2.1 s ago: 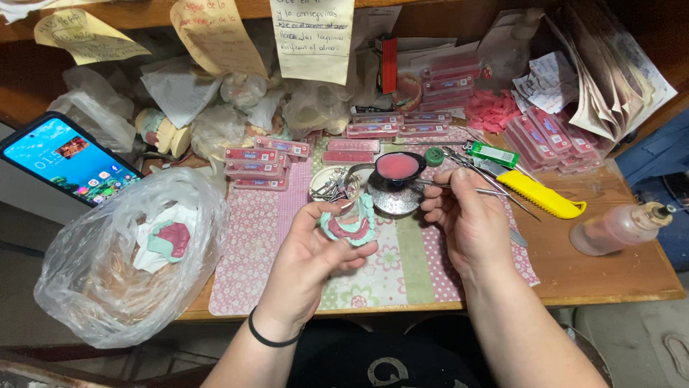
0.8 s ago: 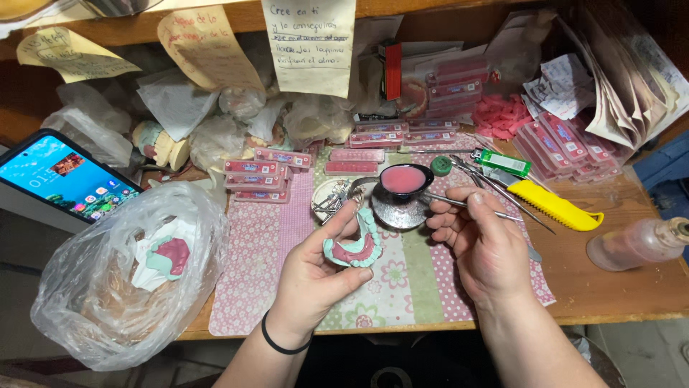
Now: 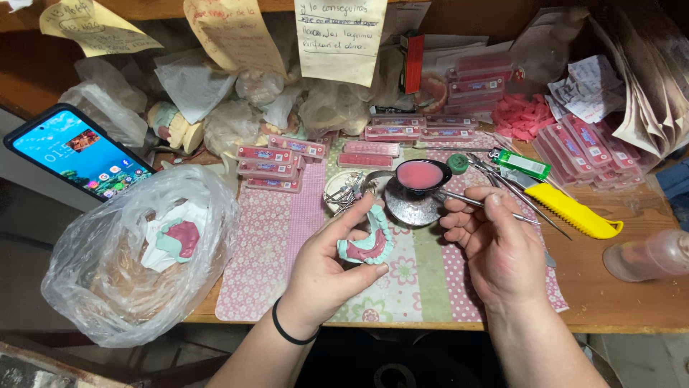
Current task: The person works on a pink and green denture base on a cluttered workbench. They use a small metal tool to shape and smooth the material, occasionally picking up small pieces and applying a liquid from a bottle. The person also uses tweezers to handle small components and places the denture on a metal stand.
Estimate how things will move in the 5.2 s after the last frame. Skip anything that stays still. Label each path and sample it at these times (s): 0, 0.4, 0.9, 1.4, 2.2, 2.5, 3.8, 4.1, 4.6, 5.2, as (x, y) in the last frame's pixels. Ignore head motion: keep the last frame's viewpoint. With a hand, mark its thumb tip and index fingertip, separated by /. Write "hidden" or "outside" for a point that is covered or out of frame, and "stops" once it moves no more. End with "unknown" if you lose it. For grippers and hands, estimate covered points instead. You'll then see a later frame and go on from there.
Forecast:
slim metal wax spatula: (487, 206) (486, 206) (488, 208) (489, 207) (489, 208) (511, 214) (490, 202) (491, 203) (491, 203) (443, 249)
right hand: (490, 197)/(469, 194) (489, 198)/(469, 194) (490, 198)/(470, 195) (488, 199)/(470, 196) (489, 199)/(471, 196) (511, 207)/(495, 204) (500, 194)/(483, 191) (500, 195)/(483, 191) (499, 196)/(482, 192) (448, 246)/(433, 245)

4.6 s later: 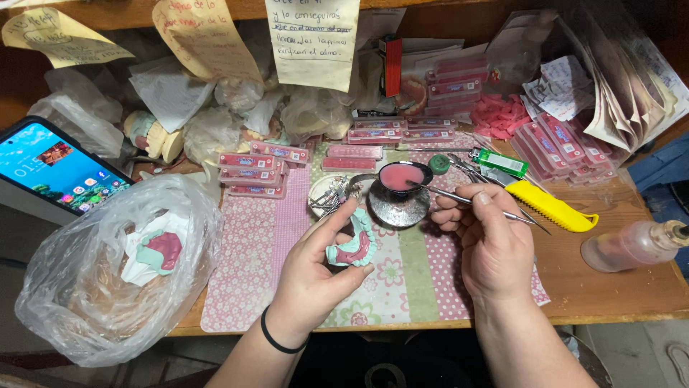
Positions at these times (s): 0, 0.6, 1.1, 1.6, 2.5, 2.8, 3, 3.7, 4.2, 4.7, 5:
slim metal wax spatula: (472, 203) (426, 250) (424, 253) (466, 203) (456, 231) (426, 251) (424, 252) (429, 258) (444, 255) (472, 205) (472, 228)
right hand: (478, 195)/(463, 192) (430, 247)/(416, 247) (425, 254)/(414, 252) (482, 197)/(462, 193) (465, 226)/(445, 223) (432, 251)/(416, 249) (426, 253)/(412, 249) (428, 258)/(415, 256) (440, 255)/(430, 253) (485, 195)/(467, 195) (482, 218)/(463, 219)

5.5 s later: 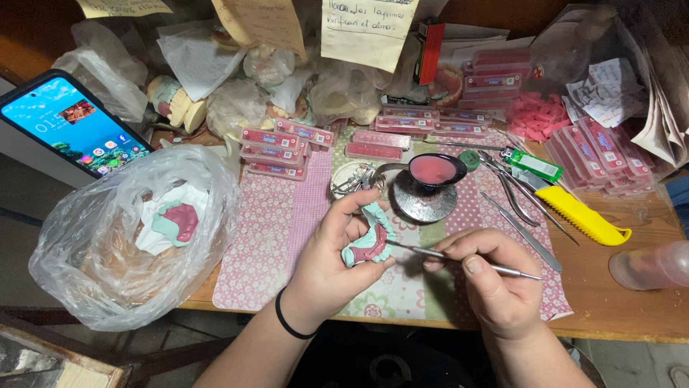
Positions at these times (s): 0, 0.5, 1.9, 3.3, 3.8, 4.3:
slim metal wax spatula: (463, 260) (463, 261) (464, 261) (512, 230) (449, 270) (450, 273)
right hand: (469, 261)/(454, 257) (466, 265)/(449, 257) (472, 261)/(454, 259) (523, 222)/(494, 218) (454, 275)/(436, 265) (454, 280)/(437, 270)

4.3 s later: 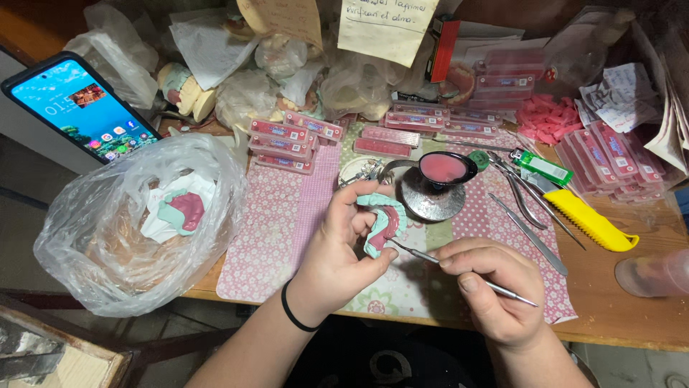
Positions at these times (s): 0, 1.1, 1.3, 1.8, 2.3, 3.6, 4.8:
green dental model with pink wax base: (382, 223) (382, 223) (382, 223) (379, 220) (378, 220) (412, 253) (366, 255)
slim metal wax spatula: (462, 272) (453, 275) (451, 273) (462, 279) (465, 280) (555, 231) (519, 258)
left hand: (392, 253)/(377, 192) (399, 259)/(375, 190) (398, 258)/(376, 191) (396, 258)/(372, 189) (396, 257)/(371, 189) (419, 291)/(416, 223) (376, 292)/(362, 216)
right hand: (466, 279)/(448, 268) (456, 290)/(436, 269) (452, 288)/(433, 264) (465, 288)/(444, 270) (469, 288)/(449, 273) (554, 196)/(546, 214) (527, 271)/(515, 262)

